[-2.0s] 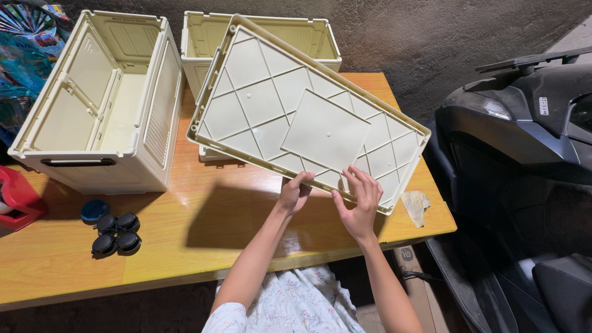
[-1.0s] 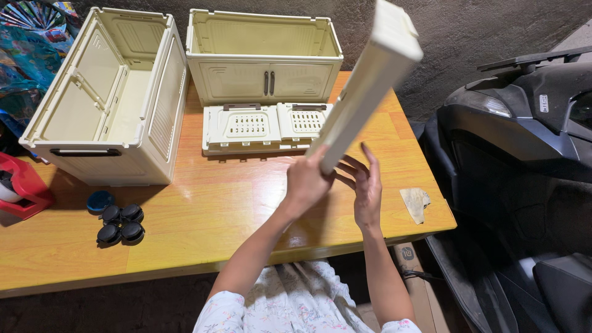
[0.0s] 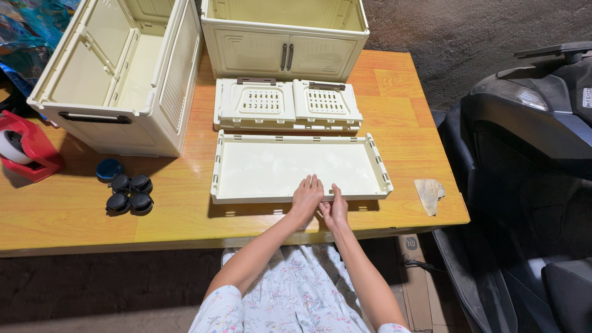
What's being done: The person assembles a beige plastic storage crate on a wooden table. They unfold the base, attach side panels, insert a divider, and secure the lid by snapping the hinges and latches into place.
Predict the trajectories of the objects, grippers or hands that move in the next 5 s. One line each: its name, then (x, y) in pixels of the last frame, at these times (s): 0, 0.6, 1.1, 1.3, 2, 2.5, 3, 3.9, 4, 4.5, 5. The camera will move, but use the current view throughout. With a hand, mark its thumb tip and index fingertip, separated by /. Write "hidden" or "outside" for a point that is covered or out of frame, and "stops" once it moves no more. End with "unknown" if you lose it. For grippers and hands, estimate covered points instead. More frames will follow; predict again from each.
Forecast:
beige perforated side panel with brown handle: (261, 101) (261, 101) (261, 101) (261, 101) (261, 101) (261, 101) (261, 101) (262, 98) (261, 94) (285, 118) (300, 150)
left hand: (313, 193)/(316, 179) (313, 196)/(302, 187) (277, 182)/(268, 181) (276, 175)/(267, 173) (286, 163)/(273, 143) (266, 163)/(251, 147) (263, 166)/(247, 149) (257, 113)/(255, 120) (255, 110)/(251, 116) (255, 113)/(261, 109) (272, 142)/(273, 139)
right hand: (335, 185)/(329, 189) (315, 190)/(318, 186) (296, 203)/(298, 195) (304, 182)/(307, 178) (307, 169)/(325, 149) (275, 182)/(286, 153) (265, 189)/(272, 160) (292, 113)/(290, 117) (291, 115)/(288, 117) (340, 136)/(328, 131) (325, 152)/(323, 151)

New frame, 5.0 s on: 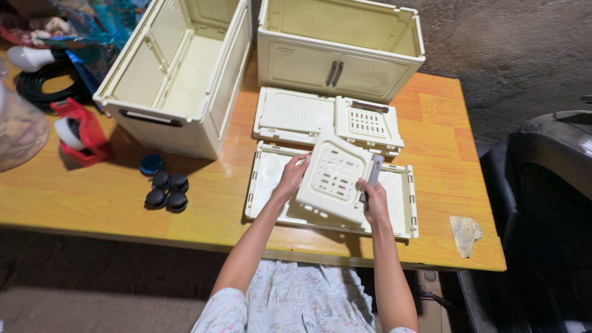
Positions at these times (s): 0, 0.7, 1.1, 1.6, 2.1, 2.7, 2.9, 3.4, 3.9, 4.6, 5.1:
beige perforated side panel with brown handle: (336, 174) (292, 183) (305, 167) (311, 178) (351, 171) (401, 175) (395, 179) (392, 194) (395, 195) (393, 193) (392, 191)
left hand: (308, 162)/(309, 157) (255, 163)/(255, 156) (255, 159)/(253, 151) (272, 151)/(297, 159) (319, 173)/(320, 155) (361, 173)/(369, 171) (351, 170)/(356, 166) (353, 174)/(360, 174) (356, 176)/(362, 175) (362, 181)/(358, 170) (360, 182)/(355, 173)
right hand: (361, 180)/(360, 179) (316, 184)/(315, 183) (332, 175)/(332, 169) (349, 199)/(337, 188) (397, 183)/(389, 172) (371, 196)/(372, 179) (352, 204)/(364, 187) (418, 205)/(417, 199) (420, 208)/(418, 203) (410, 207)/(420, 201) (407, 205)/(415, 200)

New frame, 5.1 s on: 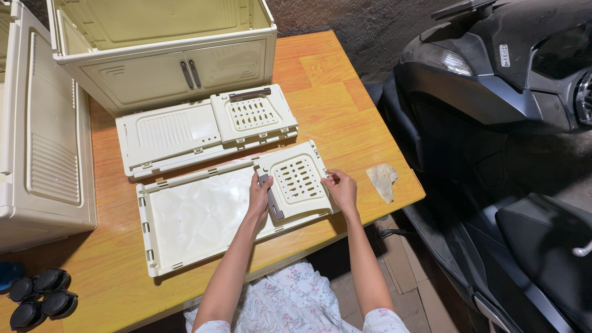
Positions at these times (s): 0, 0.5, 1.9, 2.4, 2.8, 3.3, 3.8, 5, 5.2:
left hand: (271, 179)/(264, 170) (272, 178)/(256, 172) (272, 175)/(254, 168) (325, 213)/(325, 186) (321, 209)/(326, 186) (320, 211)/(325, 186) (320, 209)/(326, 186) (321, 194)/(316, 167) (321, 195)/(317, 168)
right hand: (322, 180)/(329, 172) (322, 180)/(328, 171) (332, 192)/(331, 185) (332, 191)/(330, 185) (332, 190)/(331, 188) (331, 190)/(330, 188) (331, 191)/(330, 188) (324, 173)/(325, 174) (324, 174)/(325, 175)

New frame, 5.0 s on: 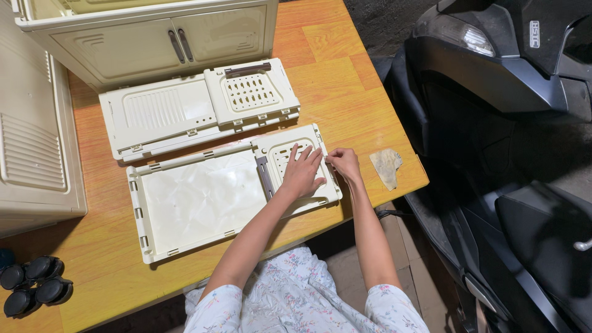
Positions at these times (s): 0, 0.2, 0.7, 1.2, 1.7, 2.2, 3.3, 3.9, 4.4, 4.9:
beige perforated side panel with brown handle: (251, 92) (251, 92) (251, 92) (251, 92) (251, 92) (251, 92) (247, 94) (231, 89) (195, 190) (181, 205)
left hand: (324, 181)/(320, 152) (324, 182)/(320, 153) (320, 168)/(310, 131) (320, 170)/(312, 131) (322, 170)/(313, 130) (324, 177)/(321, 155) (230, 134)/(223, 128) (216, 115)/(222, 112) (165, 155)/(174, 171) (138, 176)/(146, 179)
right hand: (328, 158)/(328, 158) (327, 158)/(328, 159) (319, 136)/(319, 135) (319, 138)/(319, 137) (321, 143)/(321, 136) (328, 160)/(327, 155) (265, 110)/(265, 116) (255, 115)/(250, 117) (227, 164)/(240, 138) (224, 174)/(224, 155)

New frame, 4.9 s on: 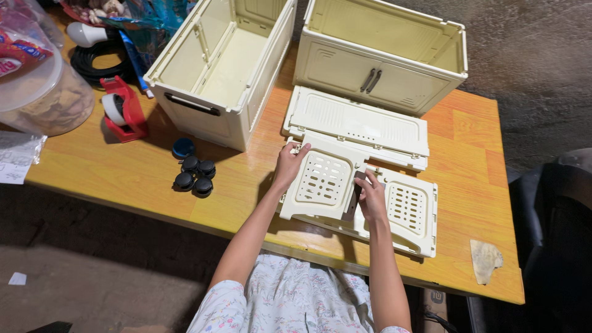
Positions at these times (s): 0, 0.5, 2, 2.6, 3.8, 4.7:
beige perforated side panel with brown handle: (323, 180) (330, 179) (312, 171) stops
left hand: (309, 145)/(306, 150) (283, 147)/(284, 145) (289, 145)/(287, 142) (289, 150)/(287, 145) (284, 167)/(285, 156) (284, 168)/(283, 160)
right hand: (357, 179)/(359, 166) (351, 179)/(355, 177) (331, 167)/(352, 154) (292, 145)/(297, 134) (290, 164)/(298, 146) (285, 169)/(300, 139)

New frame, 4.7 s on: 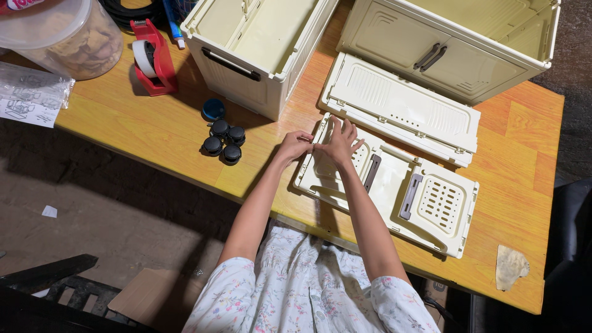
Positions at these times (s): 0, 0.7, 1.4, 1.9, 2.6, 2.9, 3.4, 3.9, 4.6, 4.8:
left hand: (312, 148)/(312, 138) (300, 170)/(302, 155) (300, 170)/(301, 159) (299, 166)/(302, 159) (306, 154)/(304, 145) (312, 146)/(306, 141) (312, 145)/(305, 140) (313, 138)/(312, 127) (319, 126)/(317, 123) (318, 127)/(316, 124)
right hand: (313, 148)/(334, 119) (310, 179)/(304, 165) (310, 182)/(303, 168) (316, 187)/(304, 170) (318, 174)/(310, 158) (320, 163)/(313, 146) (325, 164)/(313, 145) (337, 145)/(330, 127) (336, 137)/(324, 122) (330, 153)/(317, 139)

